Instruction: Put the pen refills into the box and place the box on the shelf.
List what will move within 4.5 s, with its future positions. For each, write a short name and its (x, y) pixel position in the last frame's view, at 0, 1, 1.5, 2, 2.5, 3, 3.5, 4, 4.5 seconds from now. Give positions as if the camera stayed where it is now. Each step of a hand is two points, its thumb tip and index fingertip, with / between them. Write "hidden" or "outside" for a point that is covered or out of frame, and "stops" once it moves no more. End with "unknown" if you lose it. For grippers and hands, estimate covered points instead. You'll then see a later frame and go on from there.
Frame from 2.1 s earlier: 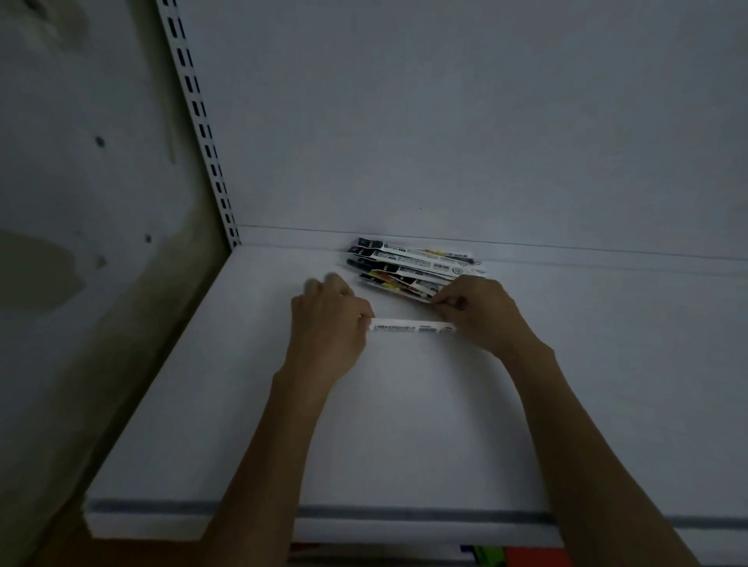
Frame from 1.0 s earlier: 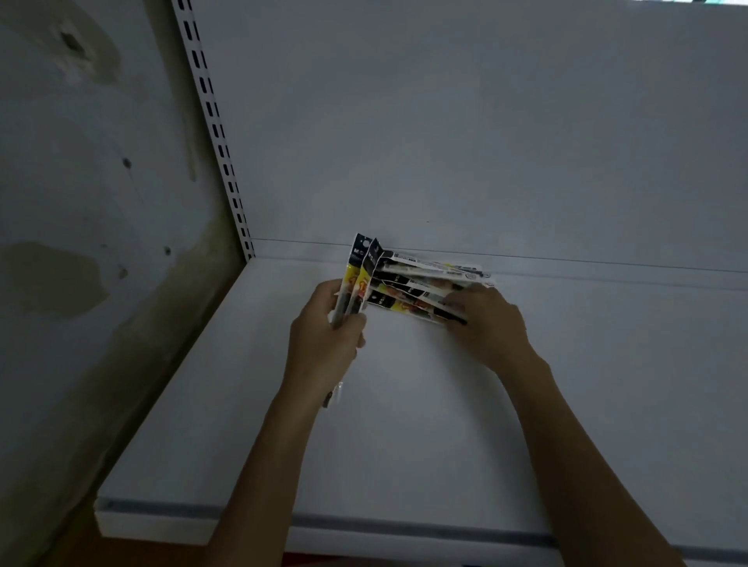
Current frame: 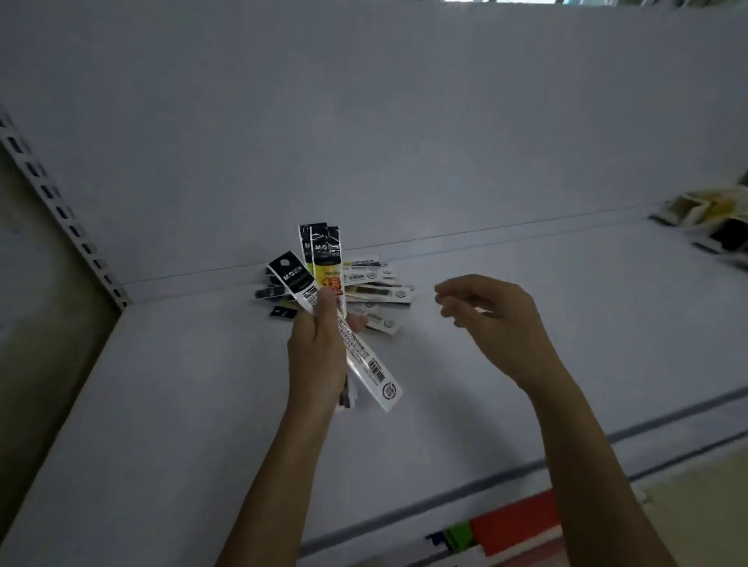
bunch of packaged pen refills: (332, 321) outside outside outside outside outside outside outside outside
yellow pen refill box: (734, 237) (734, 237) (734, 237) (738, 261) outside outside (747, 253) outside (741, 262)
left hand: (323, 283)/(345, 302) outside outside outside outside outside outside outside outside
right hand: (445, 298)/(432, 291) outside outside outside outside outside outside outside outside

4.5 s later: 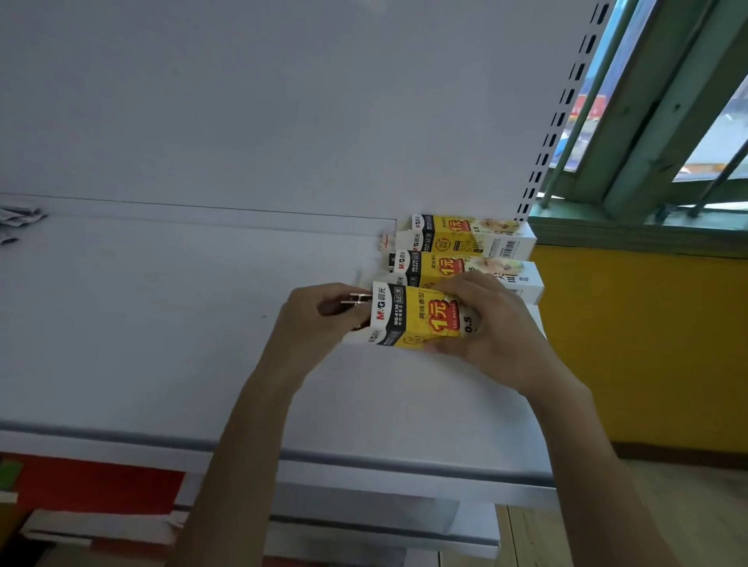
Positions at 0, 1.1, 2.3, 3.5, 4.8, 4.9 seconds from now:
yellow pen refill box: (438, 317) (452, 317) hidden hidden (457, 318) (457, 318)
left hand: (367, 302)/(376, 294) (328, 305)/(314, 281) outside outside outside outside
right hand: (424, 344)/(430, 285) (409, 313)/(409, 258) outside outside outside outside/(0, 268)

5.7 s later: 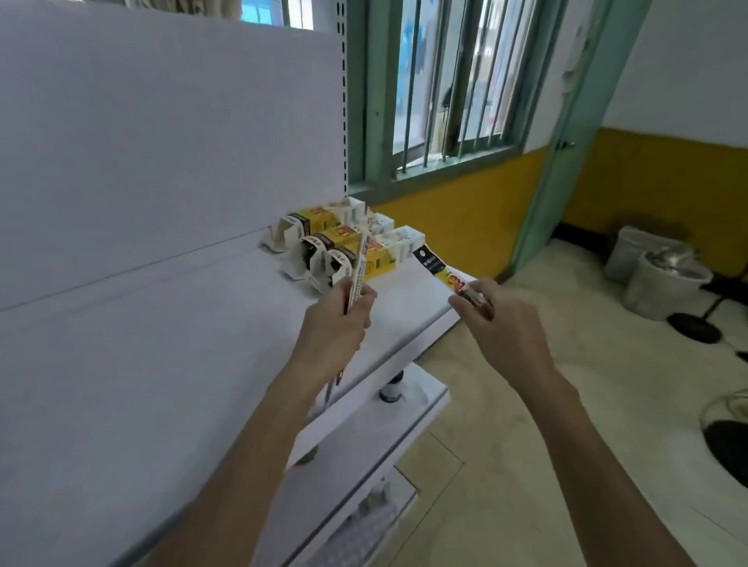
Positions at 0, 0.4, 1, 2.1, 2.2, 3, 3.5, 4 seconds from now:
yellow pen refill box: (321, 220) (321, 220) (316, 222) (402, 224) (393, 237) (386, 229) (384, 237) (388, 243)
bunch of packaged pen refills: (351, 304) (306, 217) (338, 219) (312, 279) (320, 278) (312, 294) (298, 291) (318, 286)
packaged pen refill: (456, 284) (373, 198) (302, 210) (355, 157) (345, 111) hidden hidden hidden
left hand: (364, 289)/(377, 296) (311, 200)/(322, 212) (375, 247)/(351, 229) (318, 251)/(324, 256) (326, 246)/(332, 253) (293, 269)/(322, 264) (284, 257)/(301, 262) (322, 267)/(317, 269)
right hand: (453, 292)/(461, 294) (371, 211)/(379, 216) (322, 226)/(308, 212) (367, 161)/(358, 177) (365, 132)/(350, 156) (381, 259)/(358, 230) (373, 265)/(345, 234) (374, 275)/(348, 248)

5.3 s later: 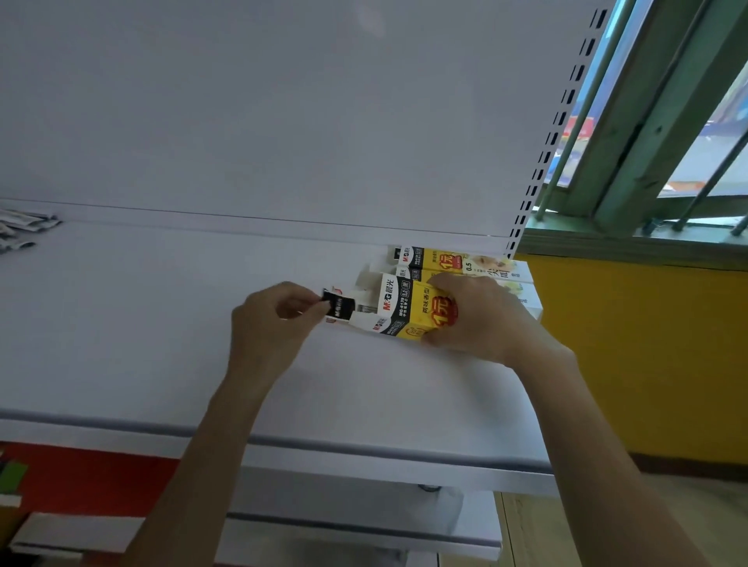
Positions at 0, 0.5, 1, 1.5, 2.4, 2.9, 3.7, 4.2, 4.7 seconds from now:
yellow pen refill box: (438, 311) (452, 325) stops
left hand: (323, 300)/(317, 299) (374, 330)/(388, 331) (38, 430)/(30, 387) outside outside outside outside outside outside
right hand: (419, 329)/(422, 290) (436, 338)/(426, 286) (80, 340)/(67, 273) outside outside outside outside outside outside

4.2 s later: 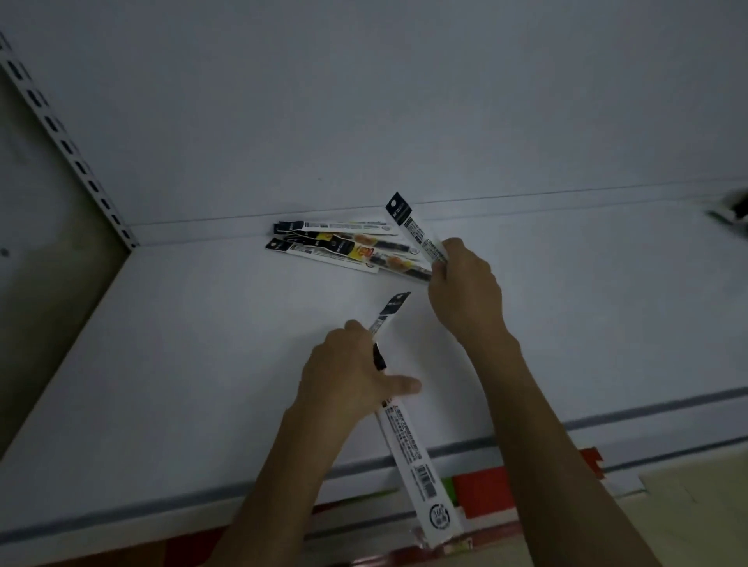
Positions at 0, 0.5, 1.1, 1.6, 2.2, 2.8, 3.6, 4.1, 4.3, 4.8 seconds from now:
bunch of packaged pen refills: (392, 409) (324, 346) (399, 261) outside outside outside outside outside outside outside
packaged pen refill: (429, 246) (405, 240) (481, 253) outside outside outside hidden hidden hidden hidden
left hand: (431, 384)/(378, 355) (356, 363)/(317, 334) (412, 272)/(402, 261) outside outside outside outside outside outside outside
right hand: (441, 258)/(442, 254) (418, 254)/(420, 249) (484, 262)/(493, 266) outside outside outside outside outside stops

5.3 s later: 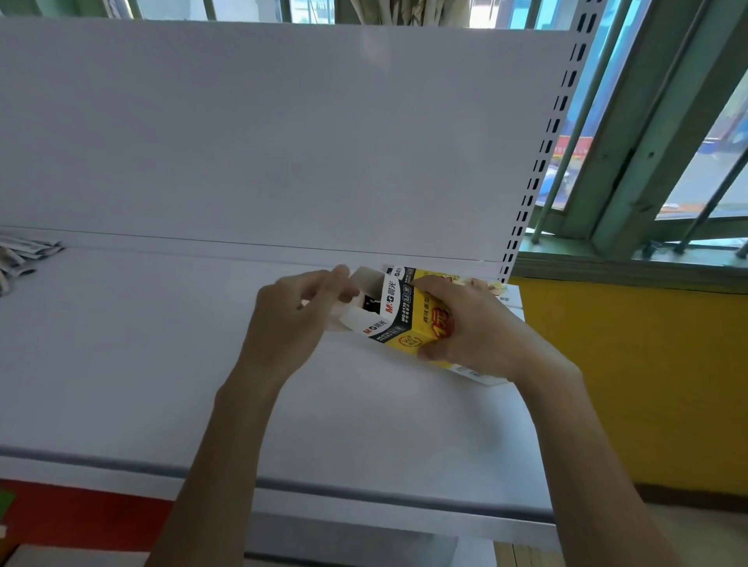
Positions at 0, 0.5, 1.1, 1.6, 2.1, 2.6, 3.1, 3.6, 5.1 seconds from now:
yellow pen refill box: (435, 321) (442, 358) hidden hidden hidden hidden hidden hidden (101, 377)
bunch of packaged pen refills: hidden hidden hidden hidden hidden outside outside outside (73, 446)
left hand: (336, 263)/(360, 293) (312, 339)/(317, 332) outside outside outside outside outside outside (91, 442)/(50, 489)
right hand: (412, 349)/(398, 278) (381, 336)/(378, 278) outside outside outside outside outside outside outside

